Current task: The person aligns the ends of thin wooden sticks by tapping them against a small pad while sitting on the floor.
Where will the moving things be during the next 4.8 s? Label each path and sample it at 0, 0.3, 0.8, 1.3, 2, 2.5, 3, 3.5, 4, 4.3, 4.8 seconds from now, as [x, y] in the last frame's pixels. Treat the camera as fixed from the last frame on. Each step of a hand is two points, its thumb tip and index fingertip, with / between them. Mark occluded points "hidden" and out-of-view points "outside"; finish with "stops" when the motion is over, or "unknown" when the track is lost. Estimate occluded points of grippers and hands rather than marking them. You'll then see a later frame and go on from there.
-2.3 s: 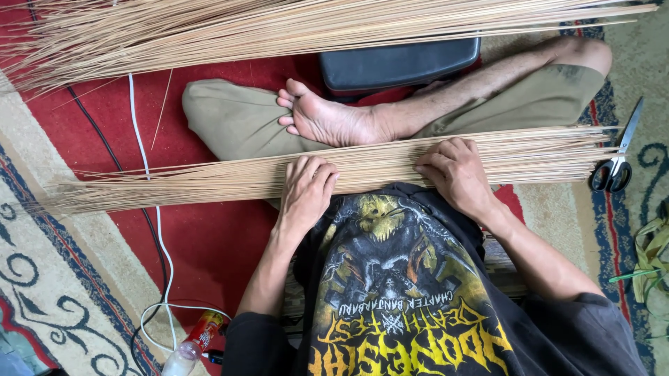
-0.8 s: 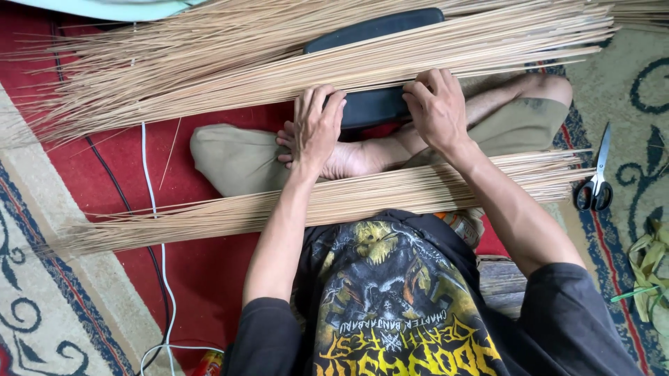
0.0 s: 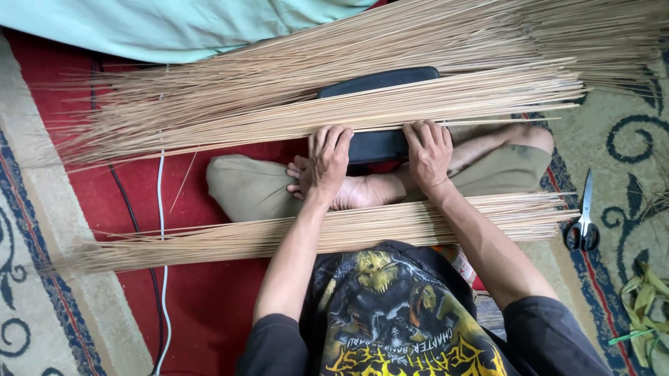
thin wooden stick: hidden [362, 131] [368, 135] [355, 173] hidden hidden hidden hidden hidden hidden hidden
thin wooden stick: hidden hidden hidden hidden hidden hidden hidden [347, 134] [335, 140] [331, 146] [330, 161]
left hand: [351, 132]/[353, 130] [347, 133]/[352, 130] [351, 138]/[351, 134] [337, 178]/[334, 173] [328, 235]/[326, 231] [329, 238]/[328, 236] [323, 192]/[321, 191] [315, 144]/[318, 141] [307, 144]/[310, 141] [308, 151]/[306, 147] [311, 165]/[306, 161]
right hand: [411, 130]/[403, 124] [411, 131]/[402, 125] [411, 133]/[406, 130] [410, 163]/[412, 163] [417, 224]/[413, 224] [409, 229]/[412, 227] [412, 182]/[414, 180] [395, 127]/[396, 128] [404, 130]/[405, 133] [408, 135]/[411, 137] [423, 147]/[425, 149]

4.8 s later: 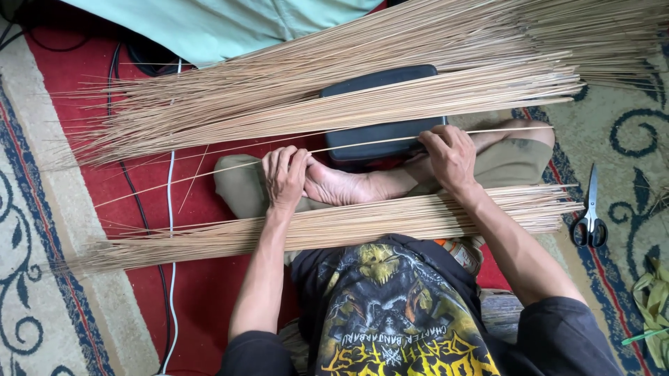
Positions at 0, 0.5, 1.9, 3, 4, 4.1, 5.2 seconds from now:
thin wooden stick: [328, 149] [328, 175] hidden hidden hidden hidden hidden
left hand: [310, 154]/[306, 150] [313, 178]/[309, 175] [313, 229]/[311, 229] [322, 173]/[319, 169] [341, 126]/[339, 124] [341, 126]/[339, 124] [340, 176]/[338, 172]
right hand: [419, 134]/[421, 136] [437, 160]/[439, 160] [439, 217]/[440, 216] [417, 151]/[419, 147] [411, 113]/[407, 115] [410, 114]/[407, 115] [414, 161]/[415, 157]

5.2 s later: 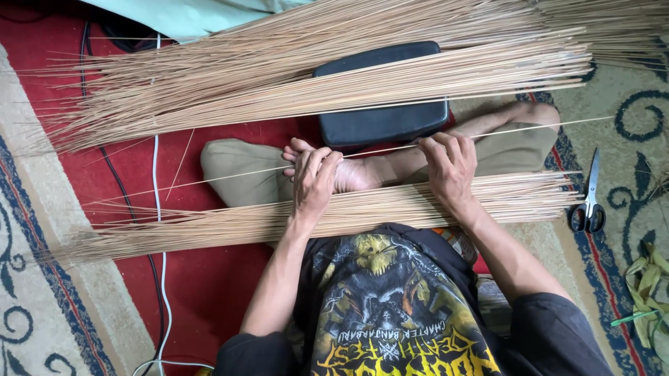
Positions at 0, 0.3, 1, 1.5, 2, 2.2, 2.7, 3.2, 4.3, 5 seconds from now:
thin wooden stick: [358, 156] [355, 184] hidden hidden hidden hidden hidden hidden hidden hidden
thin wooden stick: hidden hidden hidden hidden hidden hidden hidden hidden [358, 110] [355, 142]
left hand: [340, 158]/[339, 154] [341, 189]/[341, 183] [336, 217]/[331, 218] [334, 218]/[325, 217] [338, 217]/[321, 206] [337, 216]/[322, 201] [339, 155]/[330, 146] [357, 111]/[349, 107] [356, 112]/[350, 109] [354, 143]/[349, 139]
right hand: [417, 143]/[419, 139] [420, 175]/[421, 172] [411, 208]/[418, 204] [411, 214]/[418, 211] [407, 214]/[420, 204] [410, 211]/[420, 204] [416, 153]/[424, 149] [412, 99]/[415, 102] [411, 102]/[413, 103] [411, 135]/[416, 134]

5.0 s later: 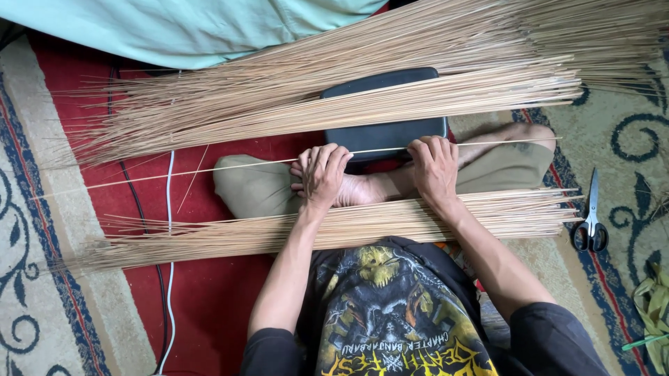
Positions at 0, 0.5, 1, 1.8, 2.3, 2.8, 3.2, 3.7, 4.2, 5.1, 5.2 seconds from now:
thin wooden stick: [353, 153] [350, 191] hidden hidden hidden hidden hidden hidden hidden hidden hidden
left hand: [352, 154]/[347, 150] [349, 190]/[345, 185] [345, 225]/[342, 221] [341, 223]/[335, 223] [341, 225]/[335, 226] [340, 221]/[336, 219] [340, 163]/[336, 162] [351, 125]/[350, 121] [359, 118]/[355, 116] stops
right hand: [406, 145]/[410, 145] [405, 188]/[409, 186] [403, 220]/[405, 217] [397, 221]/[399, 218] [401, 225]/[404, 222] [395, 222]/[401, 219] [398, 163]/[403, 157] [402, 117]/[405, 114] stops

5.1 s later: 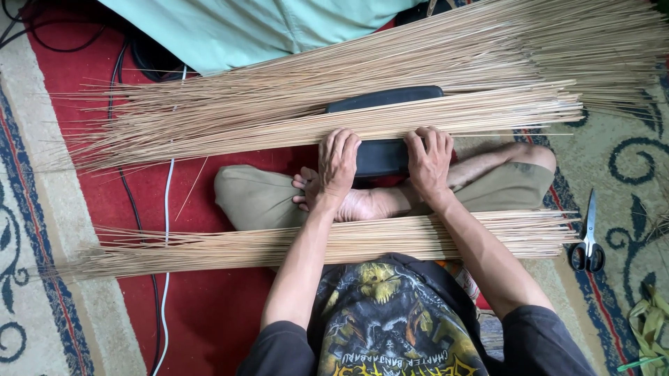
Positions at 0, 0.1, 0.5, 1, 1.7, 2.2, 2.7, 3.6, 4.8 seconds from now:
thin wooden stick: [366, 139] [367, 139] [365, 148] [360, 191] hidden hidden hidden hidden hidden
left hand: [362, 140]/[359, 137] [361, 139]/[358, 136] [358, 151]/[360, 144] [353, 190]/[352, 186] [350, 242]/[349, 238] [349, 245]/[346, 245] [349, 246]/[345, 247] [345, 214]/[340, 216] [361, 146]/[361, 144]
right hand: [404, 135]/[406, 136] [404, 136]/[407, 136] [405, 142]/[408, 143] [401, 186]/[403, 182] [395, 239]/[398, 235] [395, 245]/[400, 242] [396, 246]/[402, 243] [400, 205]/[405, 201] [402, 141]/[402, 141]

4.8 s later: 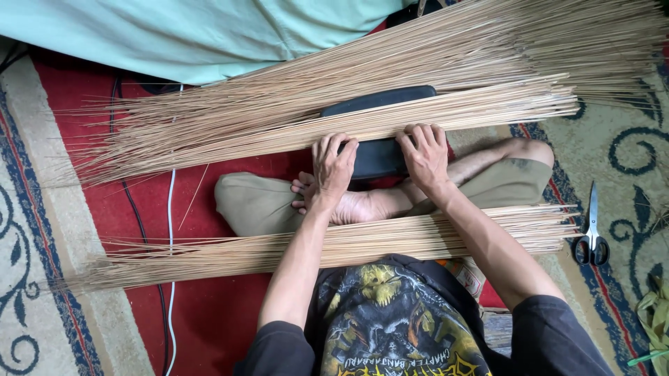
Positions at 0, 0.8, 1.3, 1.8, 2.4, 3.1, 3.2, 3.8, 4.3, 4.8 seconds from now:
thin wooden stick: hidden hidden [362, 142] [362, 175] [357, 226] hidden hidden hidden hidden hidden
left hand: [357, 142]/[357, 140] [358, 141]/[358, 138] [350, 144]/[357, 138] [350, 177]/[354, 173] [351, 230]/[353, 226] [348, 244]/[339, 248] [349, 245]/[339, 247] [341, 239]/[331, 229] [347, 205]/[340, 201] [349, 143]/[347, 139]
right hand: [397, 135]/[397, 134] [402, 136]/[398, 133] [397, 140]/[399, 139] [397, 169]/[402, 169] [394, 225]/[397, 222] [405, 244]/[410, 240] [407, 243]/[411, 240] [407, 235]/[409, 232] [404, 184]/[406, 182] [399, 133]/[402, 129]

